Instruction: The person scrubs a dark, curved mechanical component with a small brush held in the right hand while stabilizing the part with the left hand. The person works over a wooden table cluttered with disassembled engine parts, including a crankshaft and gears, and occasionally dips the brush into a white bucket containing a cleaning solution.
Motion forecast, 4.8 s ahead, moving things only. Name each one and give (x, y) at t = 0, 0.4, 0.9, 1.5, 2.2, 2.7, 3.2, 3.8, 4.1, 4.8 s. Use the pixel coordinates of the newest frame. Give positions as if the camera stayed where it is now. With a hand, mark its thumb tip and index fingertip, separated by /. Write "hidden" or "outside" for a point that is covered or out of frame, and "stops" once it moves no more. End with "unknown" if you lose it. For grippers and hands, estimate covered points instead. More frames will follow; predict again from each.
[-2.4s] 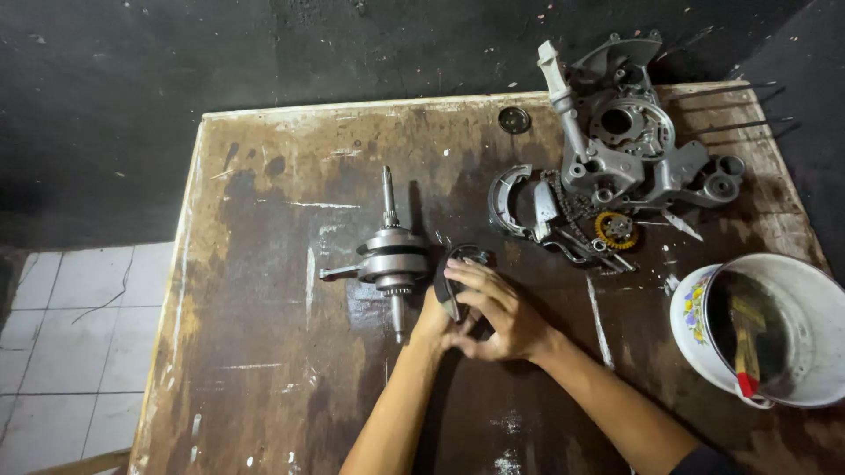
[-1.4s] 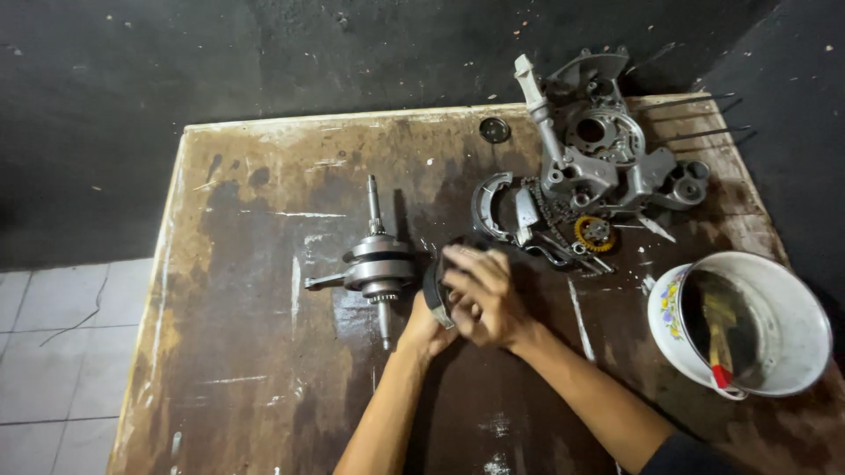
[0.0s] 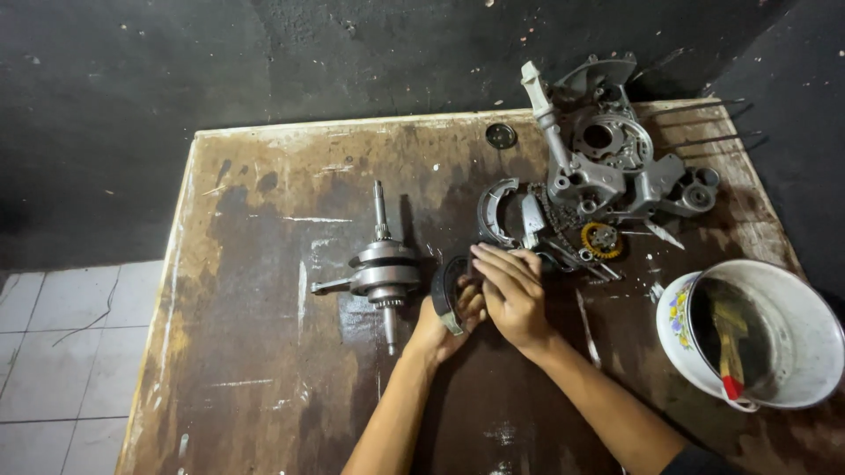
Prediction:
small piece of sandpaper: (473, 264) (470, 272) (459, 264) (434, 278) (423, 292) (443, 270) (451, 258) (452, 260) (453, 258) (440, 278)
right hand: (488, 272)/(478, 260) (486, 280)/(475, 267) (466, 284)/(462, 263) (458, 306)/(451, 272) (449, 327)/(438, 286) (465, 317)/(449, 268) (462, 296)/(455, 257) (459, 299)/(456, 259) (464, 298)/(460, 258) (454, 324)/(450, 280)

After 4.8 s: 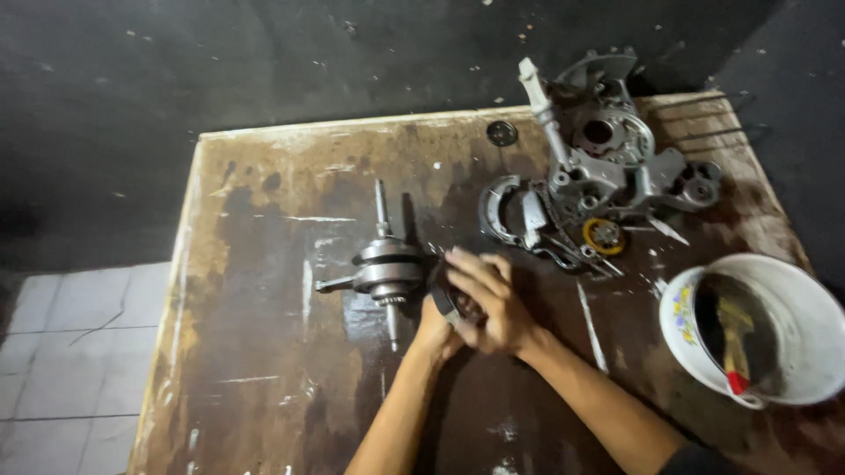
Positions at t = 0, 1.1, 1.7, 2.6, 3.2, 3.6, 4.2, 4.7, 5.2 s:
small piece of sandpaper: (444, 273) (444, 281) (459, 298) (455, 319) (435, 305) (467, 275) (467, 262) stops
left hand: (455, 275)/(470, 269) (461, 280)/(473, 278) (459, 280)/(472, 282) (459, 277)/(469, 276) (455, 276)/(465, 279) (466, 283)/(469, 285) stops
right hand: (458, 318)/(453, 275) (470, 301)/(453, 276) (469, 342)/(459, 306) (465, 329)/(464, 315) (456, 316)/(445, 295) (476, 278)/(476, 271) (486, 273)/(475, 256) (483, 302)/(470, 274) (478, 288)/(475, 262)

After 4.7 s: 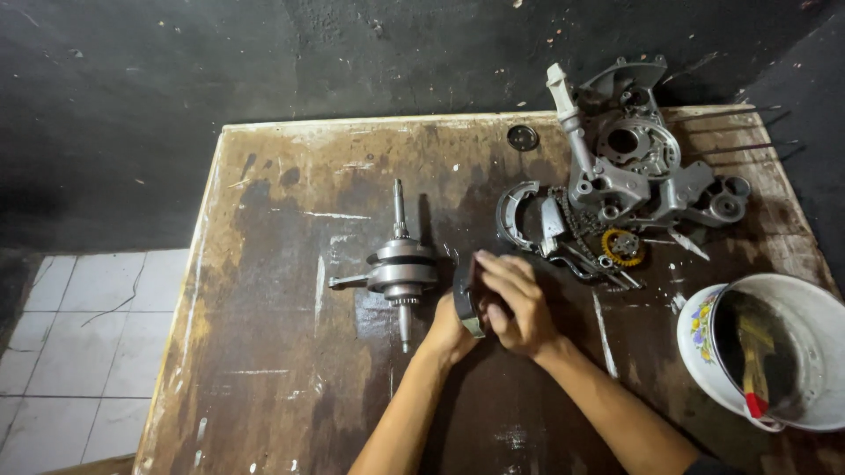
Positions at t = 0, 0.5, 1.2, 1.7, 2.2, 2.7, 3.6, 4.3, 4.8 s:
small piece of sandpaper: (471, 269) (476, 267) (466, 279) (475, 266) (459, 294) (475, 271) (461, 289) (454, 297) (469, 278)
right hand: (494, 306)/(482, 277) (490, 291)/(488, 264) (487, 319)/(478, 279) (482, 302)/(489, 265) (486, 344)/(475, 292) (483, 310)/(490, 272) (482, 332)/(475, 290) (480, 345)/(466, 295) (480, 314)/(482, 269)

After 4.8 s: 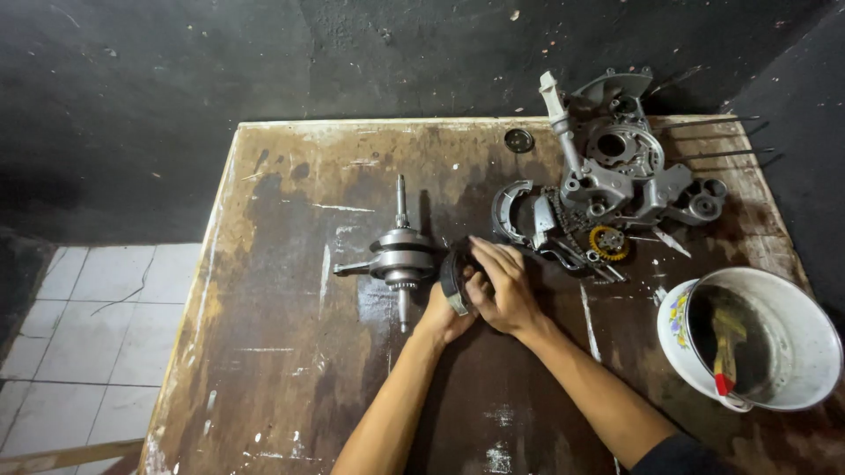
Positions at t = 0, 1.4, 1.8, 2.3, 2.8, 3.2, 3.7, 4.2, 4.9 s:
left hand: (467, 269)/(475, 270) (476, 275)/(480, 278) (470, 272)/(471, 278) (478, 271)/(481, 276) (472, 266)/(481, 267) (458, 252)/(470, 274) (464, 258)/(476, 262) stops

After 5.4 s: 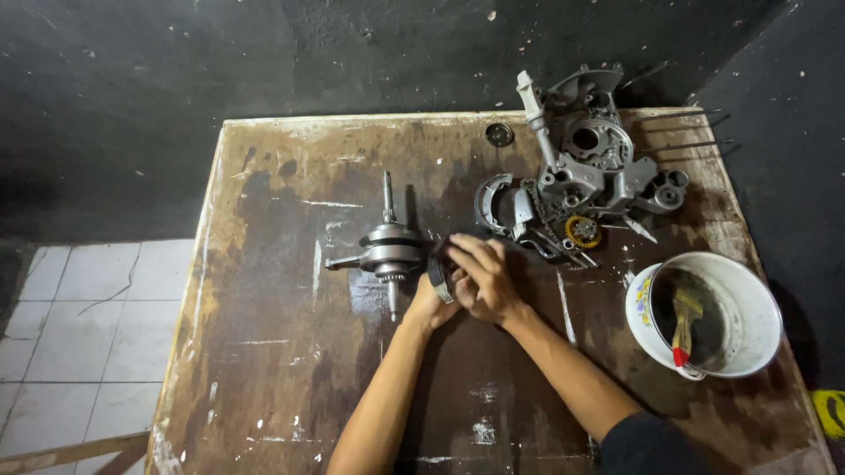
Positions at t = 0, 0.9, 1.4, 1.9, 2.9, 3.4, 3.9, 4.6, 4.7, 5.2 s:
small piece of sandpaper: (442, 249) (445, 244) (437, 256) (440, 258) (460, 261) (465, 251) (468, 247) (453, 260) (465, 249) (447, 267)
right hand: (458, 282)/(452, 250) (455, 284)/(452, 239) (451, 284)/(446, 249) (453, 281)/(451, 251) (460, 272)/(447, 244) (467, 261)/(453, 239) (468, 255)/(459, 235) (457, 278)/(448, 241) (458, 261)/(462, 229) (454, 298)/(443, 249)

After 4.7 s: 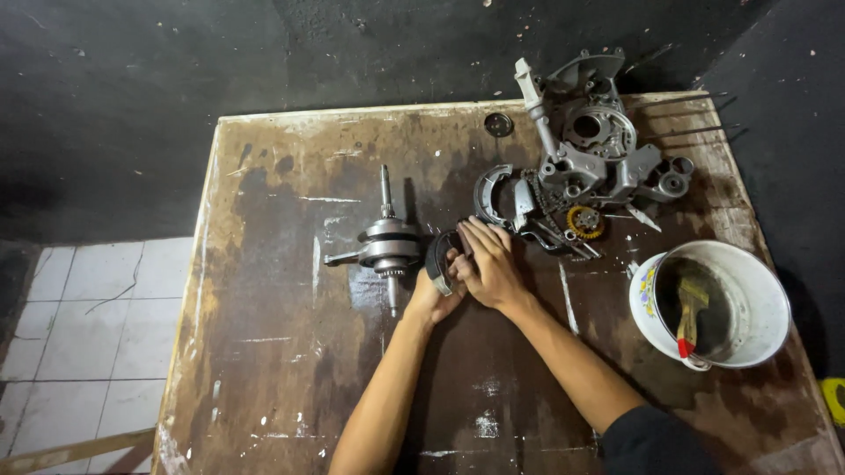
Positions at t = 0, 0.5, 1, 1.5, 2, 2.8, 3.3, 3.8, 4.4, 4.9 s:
small piece of sandpaper: (465, 244) (447, 263) (453, 258) (441, 260) (448, 274) (446, 291) (445, 292) (443, 297) stops
right hand: (458, 257)/(462, 224) (454, 294)/(443, 245) (446, 292)/(445, 235) (453, 301)/(441, 256) (443, 302)/(443, 265) (448, 302)/(442, 273) (444, 305)/(443, 276) (446, 301)/(440, 278) (449, 294)/(442, 287) (454, 295)/(446, 282)

